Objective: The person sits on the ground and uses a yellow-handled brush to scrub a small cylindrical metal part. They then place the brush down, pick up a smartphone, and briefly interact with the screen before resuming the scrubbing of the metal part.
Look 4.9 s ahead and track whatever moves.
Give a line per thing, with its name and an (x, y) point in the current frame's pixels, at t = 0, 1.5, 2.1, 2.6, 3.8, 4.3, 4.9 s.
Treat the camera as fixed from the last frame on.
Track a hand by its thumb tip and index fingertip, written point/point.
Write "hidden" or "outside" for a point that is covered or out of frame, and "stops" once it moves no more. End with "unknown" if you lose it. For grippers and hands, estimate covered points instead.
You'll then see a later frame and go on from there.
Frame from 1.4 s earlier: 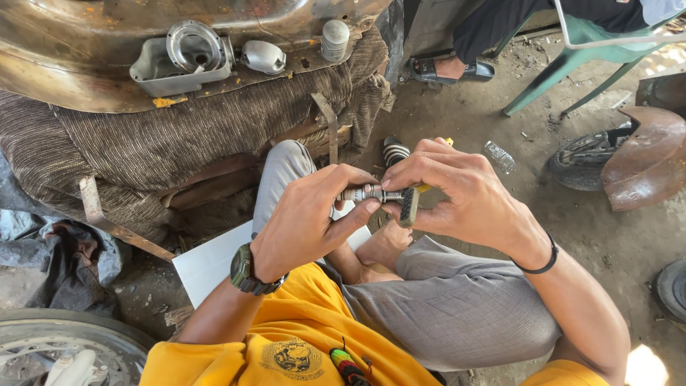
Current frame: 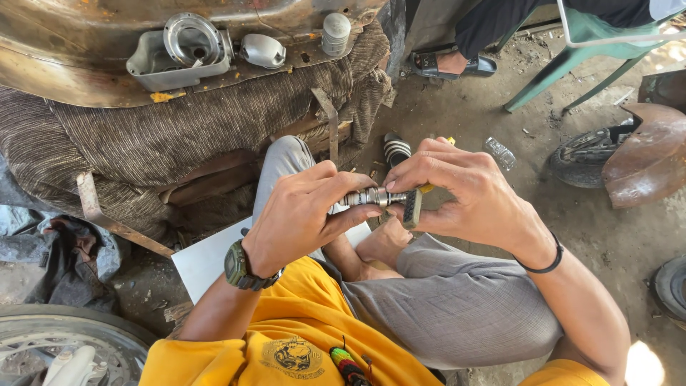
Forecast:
left hand: (374, 208)/(372, 185) (375, 192)/(373, 193) (376, 194)/(373, 191) (378, 196)/(374, 186) stops
right hand: (379, 206)/(390, 193) (381, 204)/(392, 191) (379, 202)/(391, 191) (383, 202)/(395, 190) (387, 199)/(395, 189) stops

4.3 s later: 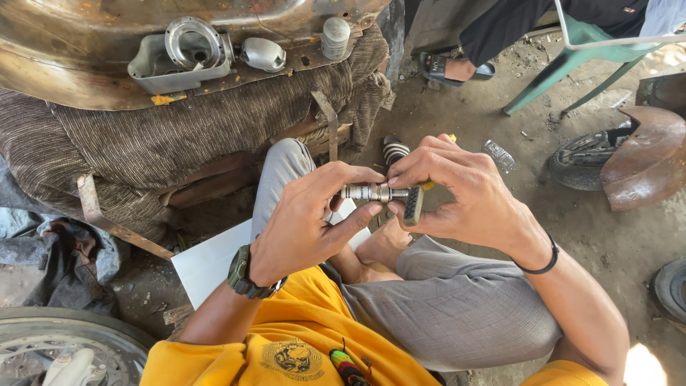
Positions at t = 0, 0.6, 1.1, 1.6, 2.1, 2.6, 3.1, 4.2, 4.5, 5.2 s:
left hand: (377, 203)/(383, 180) (375, 202)/(384, 184) (372, 201)/(384, 191) (369, 202)/(380, 191) (377, 204)/(377, 179) (378, 200)/(378, 179) (373, 191)/(371, 188) (378, 202)/(380, 178) (376, 203)/(373, 185) (372, 193)/(377, 194)

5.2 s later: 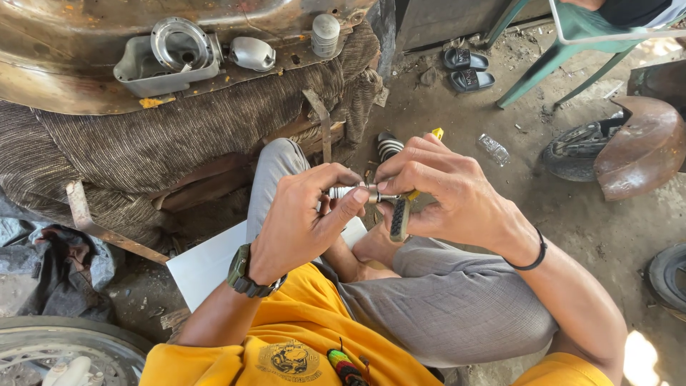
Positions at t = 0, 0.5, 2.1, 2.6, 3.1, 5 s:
metal spark plug: (361, 193) (362, 191) (256, 118) (252, 121) (235, 128) (198, 165)
yellow-handled wire brush: (414, 193) (412, 190) hidden outside outside hidden
left hand: (363, 191)/(369, 192) (370, 203)/(369, 175) (248, 107)/(272, 135) (243, 109)/(267, 135) (223, 117)/(253, 145) (187, 155)/(219, 174)

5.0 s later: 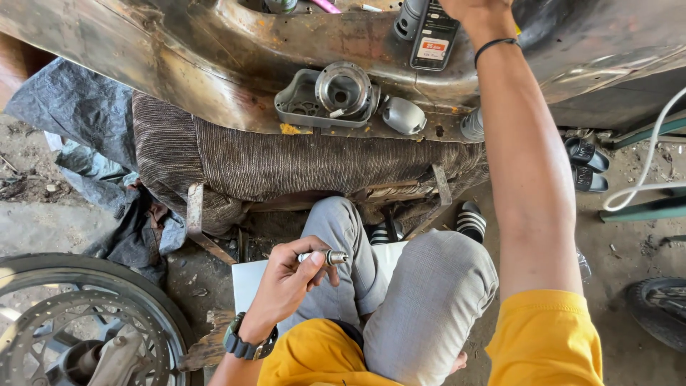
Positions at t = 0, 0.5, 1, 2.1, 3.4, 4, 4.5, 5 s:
metal spark plug: (324, 257) (324, 260) (343, 269) (351, 280) (341, 274) (341, 273) (337, 273) (344, 276)
yellow-handled wire brush: hidden hidden hidden (459, 34) (458, 33) (454, 30) (453, 24) (439, 35)
left hand: (321, 251)/(336, 267) (322, 256)/(332, 272) (339, 268)/(351, 274) (347, 280)/(360, 284) (339, 275)/(348, 273) (338, 274)/(348, 273) (335, 274)/(345, 273) (339, 279)/(352, 279)

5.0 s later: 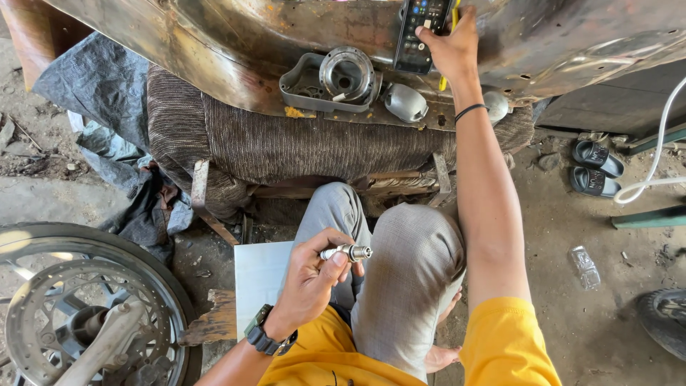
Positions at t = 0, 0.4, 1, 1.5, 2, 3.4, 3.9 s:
metal spark plug: (347, 253) (351, 254) (387, 45) outside hidden outside hidden
yellow-handled wire brush: (452, 30) (446, 33) (446, 30) (426, 6) outside (401, 22) (411, 24)
black smartphone: (420, 31) (416, 42) (412, 41) (394, 27) (361, 10) (368, 12) (372, 12)
left hand: (342, 253)/(355, 257) (346, 254)/(357, 256) (383, 49)/(390, 58) outside outside outside outside
right hand: (418, 30)/(464, 10) (411, 42)/(452, 24) (410, 51)/(439, 30) (396, 33)/(421, 13) (369, 25)/outside (383, 59)/(397, 3) (391, 50)/(408, 11)

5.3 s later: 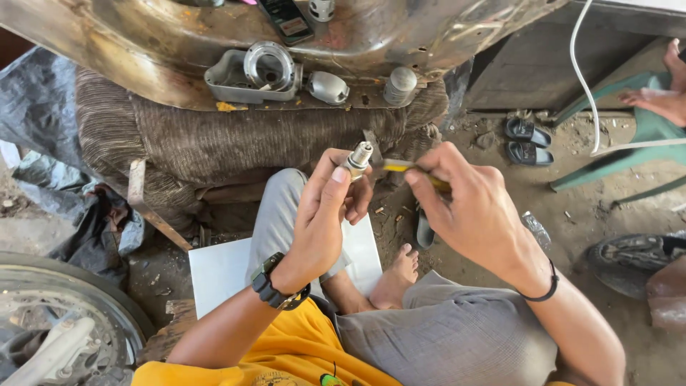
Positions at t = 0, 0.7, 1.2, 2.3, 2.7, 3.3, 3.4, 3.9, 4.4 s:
metal spark plug: (357, 161) (363, 179) (348, 185) (413, 228) (409, 234) (414, 245) stops
yellow-handled wire brush: (418, 174) (424, 197) (408, 192) (469, 222) (464, 231) (471, 240) (471, 241) (472, 241) (466, 240)
left hand: (344, 169)/(365, 177) (353, 193)/(365, 182) (339, 201)/(348, 187) (400, 238)/(415, 230) (395, 245)/(410, 242) (396, 254)/(415, 244) (396, 255)/(413, 249) (398, 255)/(408, 256) (399, 254)/(409, 253)
right hand: (408, 180)/(422, 180) (388, 196)/(401, 194) (375, 193)/(391, 189) (422, 248)/(423, 208) (411, 254)/(405, 222) (416, 264)/(410, 236) (419, 268)/(410, 238) (419, 268)/(411, 241) (419, 261)/(413, 239)

